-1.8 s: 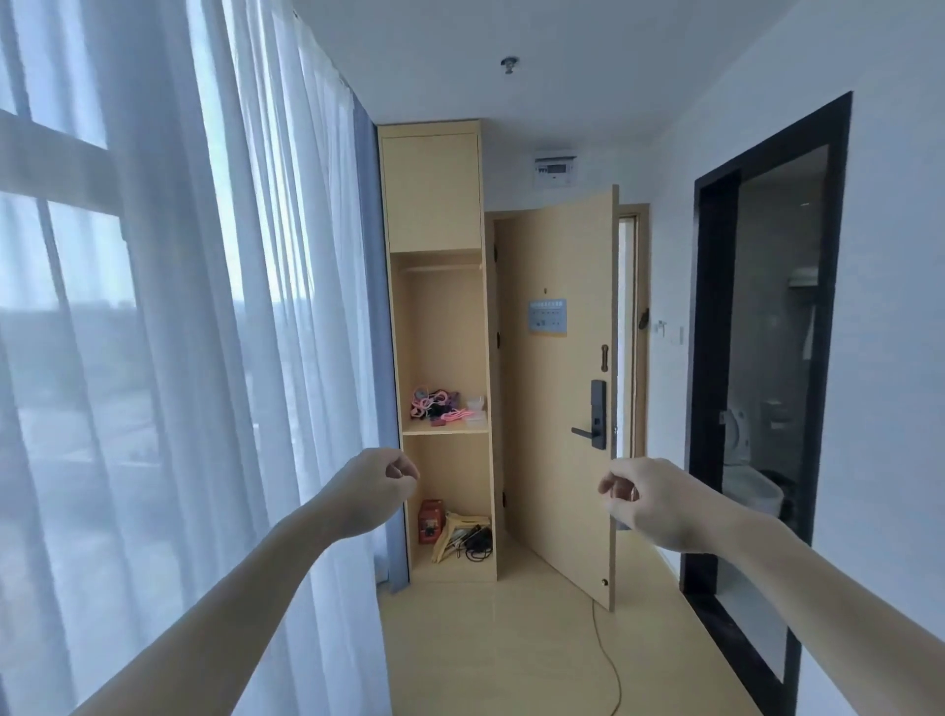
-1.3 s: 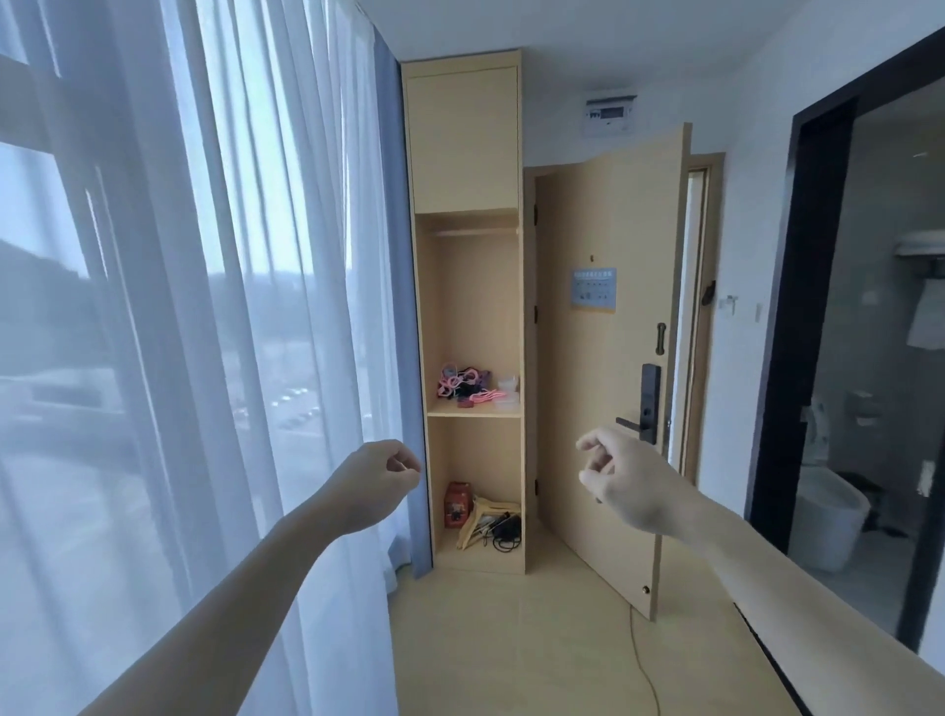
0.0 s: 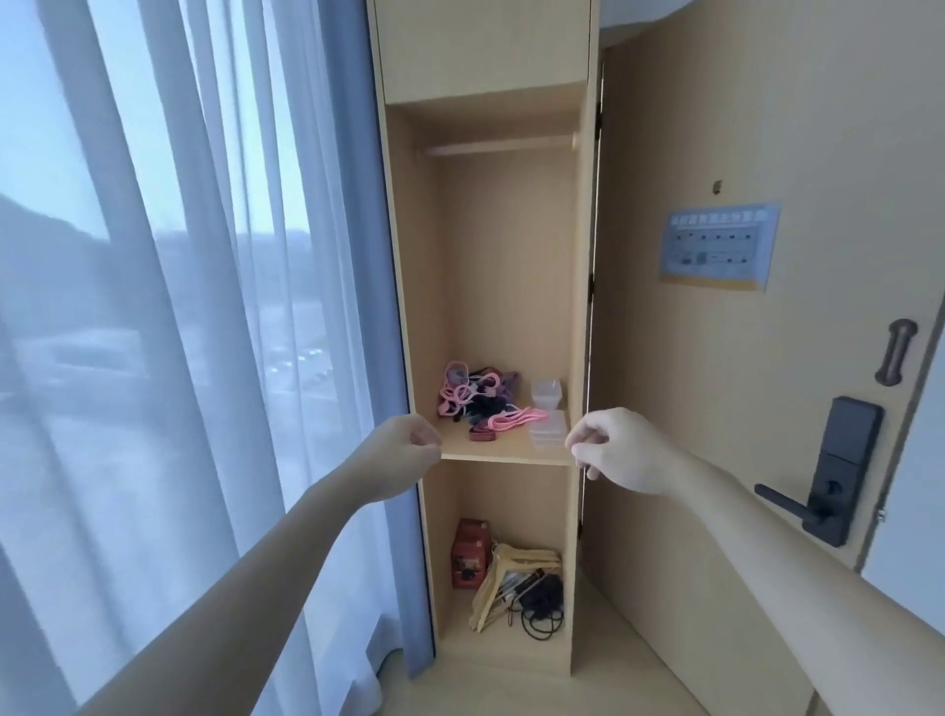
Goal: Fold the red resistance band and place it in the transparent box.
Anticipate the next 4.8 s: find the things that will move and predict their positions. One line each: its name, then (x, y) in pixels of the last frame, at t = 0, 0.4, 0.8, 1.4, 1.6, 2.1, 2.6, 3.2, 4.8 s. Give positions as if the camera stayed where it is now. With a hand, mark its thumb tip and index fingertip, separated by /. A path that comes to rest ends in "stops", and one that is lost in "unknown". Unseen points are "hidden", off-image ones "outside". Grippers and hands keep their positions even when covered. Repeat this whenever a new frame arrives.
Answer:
red striped resistance band: (481, 434) (481, 434) (481, 434) (481, 434) (481, 434) (481, 434) (486, 435) (481, 395) (493, 296)
left hand: (431, 445)/(442, 443) (447, 400)/(455, 401) (438, 367)/(445, 371) (460, 368)/(466, 370) (461, 360)/(467, 362) (473, 408)/(477, 409) (484, 433)/(484, 431) (482, 391)/(478, 388) (499, 384)/(490, 381)
right hand: (577, 449)/(570, 457) (537, 406)/(533, 412) (509, 370)/(504, 373) (518, 372)/(512, 375) (512, 373)/(506, 375) (499, 400)/(494, 400) (498, 414)/(492, 414) (483, 387)/(481, 389) (497, 273)/(496, 276)

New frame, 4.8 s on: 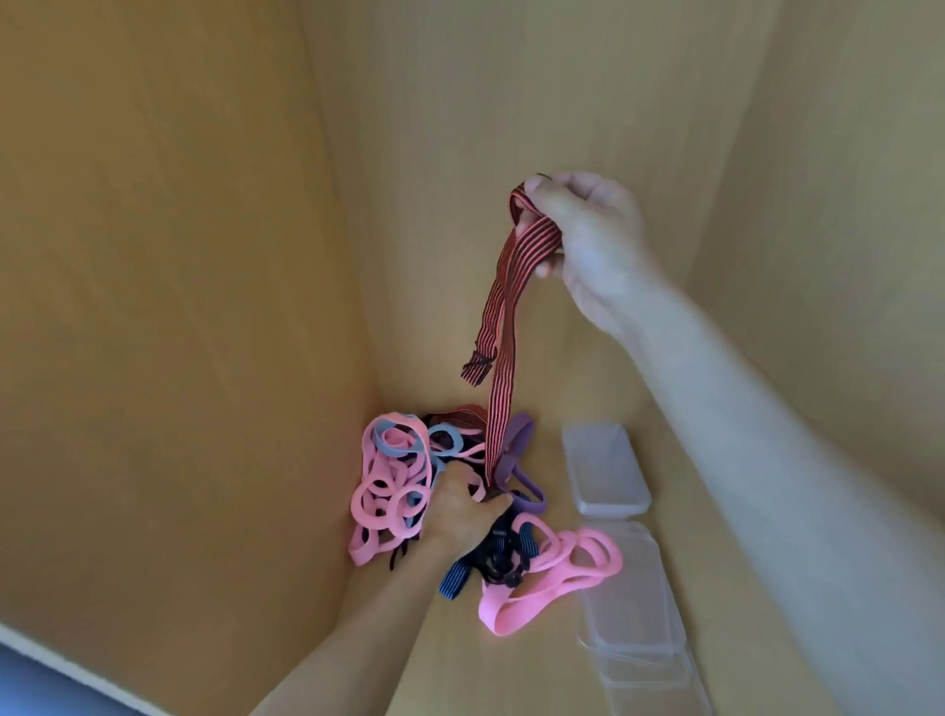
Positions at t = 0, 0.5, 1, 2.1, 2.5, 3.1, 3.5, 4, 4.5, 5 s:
red striped resistance band: (509, 288) (556, 316) (534, 413) (498, 654) (489, 681) (478, 669) (467, 664) (480, 665) (488, 659) (488, 659)
black strap bundle: (503, 554) (503, 554) (503, 554) (503, 554) (503, 554) (503, 554) (503, 554) (503, 554) (503, 554) (476, 518)
left hand: (507, 500)/(482, 489) (470, 371)/(493, 402) (493, 477)/(505, 485) (412, 660)/(396, 597) (395, 670)/(385, 631) outside/(391, 690) (399, 705)/(394, 671) (402, 713)/(390, 658) (447, 611)/(437, 569) (428, 600)/(424, 566)
right hand: (527, 190)/(527, 207) (570, 155)/(571, 160) (515, 308)/(510, 311) (598, 667)/(598, 663) (603, 671)/(602, 659) (503, 695)/(518, 623) (474, 697)/(478, 666) (514, 685)/(536, 650) (473, 561)/(496, 524) (489, 531)/(488, 509)

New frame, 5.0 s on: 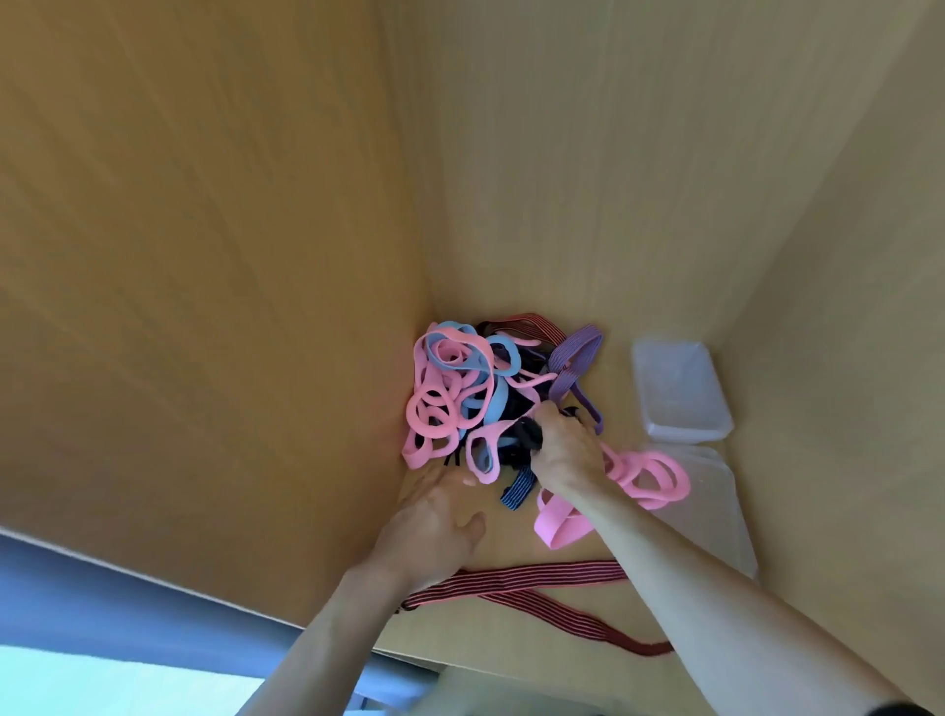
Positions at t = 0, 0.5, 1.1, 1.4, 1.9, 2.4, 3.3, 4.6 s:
black strap bundle: (532, 434) (576, 398) (612, 340) (631, 319) (640, 348) (653, 350) (586, 379) (629, 361)
tangle of pink and light blue bands: (459, 396) (457, 388) (470, 389) (474, 392) (485, 389) (482, 390) (481, 408) (480, 411)
left hand: (482, 512)/(478, 479) (513, 439)/(515, 413) (505, 368)/(501, 379) (479, 350)/(482, 355) (520, 343)/(506, 359) (536, 369)/(532, 360) (494, 377)/(505, 372) (485, 370)/(506, 351)
right hand: (544, 448)/(544, 427) (578, 375)/(583, 367) (618, 314)/(617, 304) (629, 294)/(628, 284) (627, 328)/(620, 319) (629, 330)/(617, 318) (604, 379)/(576, 380) (640, 344)/(584, 345)

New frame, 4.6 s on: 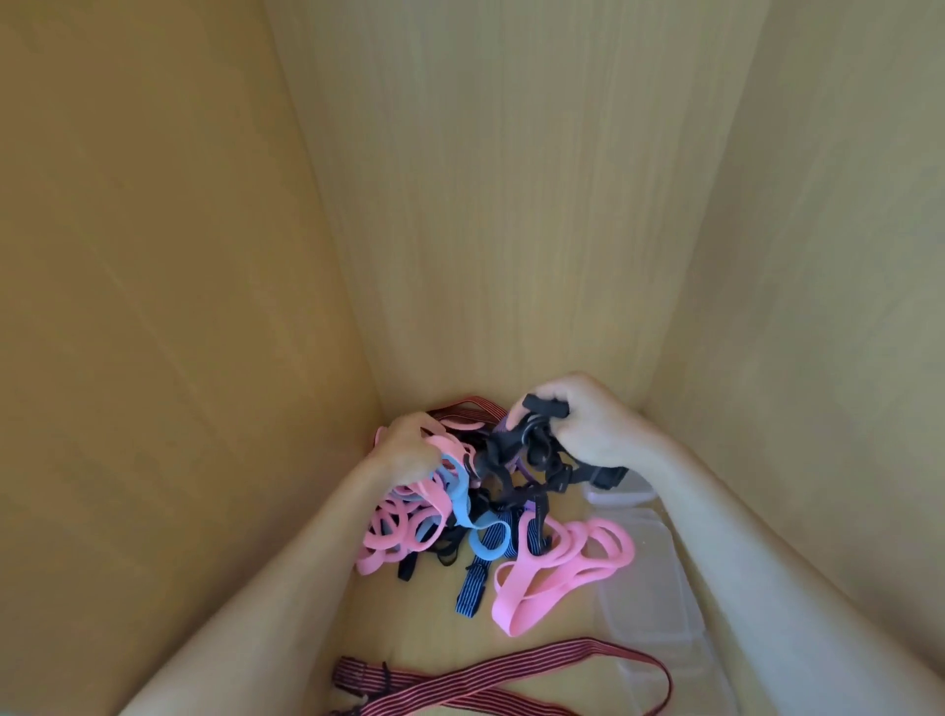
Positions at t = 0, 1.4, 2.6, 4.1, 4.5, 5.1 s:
black strap bundle: (542, 446) (578, 422) (649, 548) (663, 605) stops
black strap bundle with hooks: hidden (538, 440) (504, 467) (492, 424) (545, 380) (597, 350)
left hand: (427, 460)/(446, 438) (550, 400)/(562, 399) (513, 478)/(501, 490) (459, 510)/(469, 483) (389, 475)/(397, 440) (478, 502)/(452, 444)
right hand: (559, 423)/(510, 431) (551, 421)/(556, 381) (668, 543)/(669, 518) (518, 389)/(501, 392) (596, 330)/(575, 324) (664, 287)/(642, 273)

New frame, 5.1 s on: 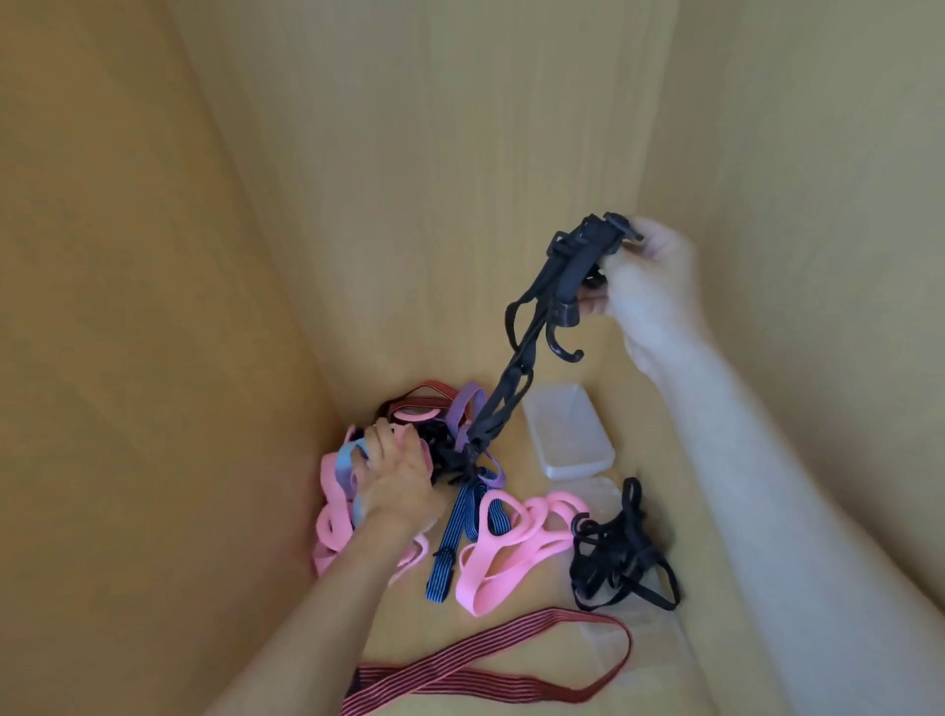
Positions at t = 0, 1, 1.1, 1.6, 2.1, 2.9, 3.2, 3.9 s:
black strap bundle with hooks: (539, 325) (464, 403) (454, 399) (419, 350) (436, 275) (477, 403) (474, 412) (486, 398)
tangle of pink and light blue bands: (369, 495) (376, 523) stops
purple striped band: (468, 418) (468, 418) (468, 418) (468, 418) (463, 385) (408, 438) (394, 426) (412, 451)
left hand: (439, 487)/(409, 432) (411, 358)/(394, 365) (412, 344)/(395, 359) (413, 272)/(426, 252) (467, 425)/(460, 386) (428, 402)/(427, 406) (403, 380)/(407, 382) (400, 412)/(431, 407)
right hand: (599, 257)/(576, 245) (517, 382)/(503, 374) (479, 386)/(485, 366) (440, 333)/(435, 338) (461, 245)/(434, 250) (535, 364)/(528, 373) (533, 393)/(530, 400) (538, 391)/(520, 399)

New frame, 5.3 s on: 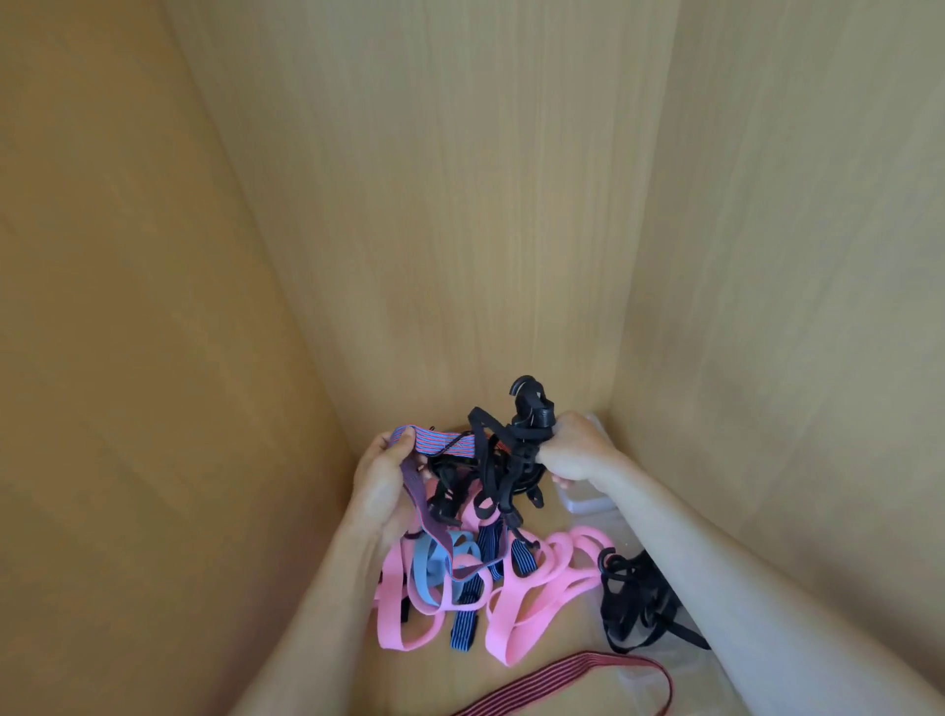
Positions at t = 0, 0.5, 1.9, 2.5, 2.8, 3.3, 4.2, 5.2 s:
black strap bundle with hooks: (502, 455) (511, 459) (661, 450) (636, 576) (601, 577) (621, 576) stops
bright pink looped exercise band: (542, 588) (542, 588) (542, 588) (542, 588) (558, 572) (512, 556) (456, 512) (456, 512)
tangle of pink and light blue bands: (430, 577) (430, 577) (430, 577) (430, 577) (430, 577) (404, 531) (415, 553) (422, 586)
purple striped band: (427, 480) (426, 493) (435, 528) (405, 511) (405, 511) (405, 511) (405, 511) hidden
blue striped resistance band: (477, 592) (477, 592) (477, 592) (477, 592) (477, 592) (477, 592) (468, 580) (492, 526)
left hand: (414, 435)/(417, 437) (435, 450)/(436, 447) (406, 486)/(415, 470) (424, 515)/(413, 490) (551, 621)/(533, 552) (455, 541)/(476, 520) (388, 520)/(368, 467) (449, 523)/(419, 446)
right hand: (550, 457)/(539, 465) (544, 464)/(538, 469) (690, 423)/(697, 423) (670, 571)/(672, 569) (600, 584)/(598, 529) (622, 566)/(611, 526) (463, 578)/(498, 541) (454, 462)/(483, 498)

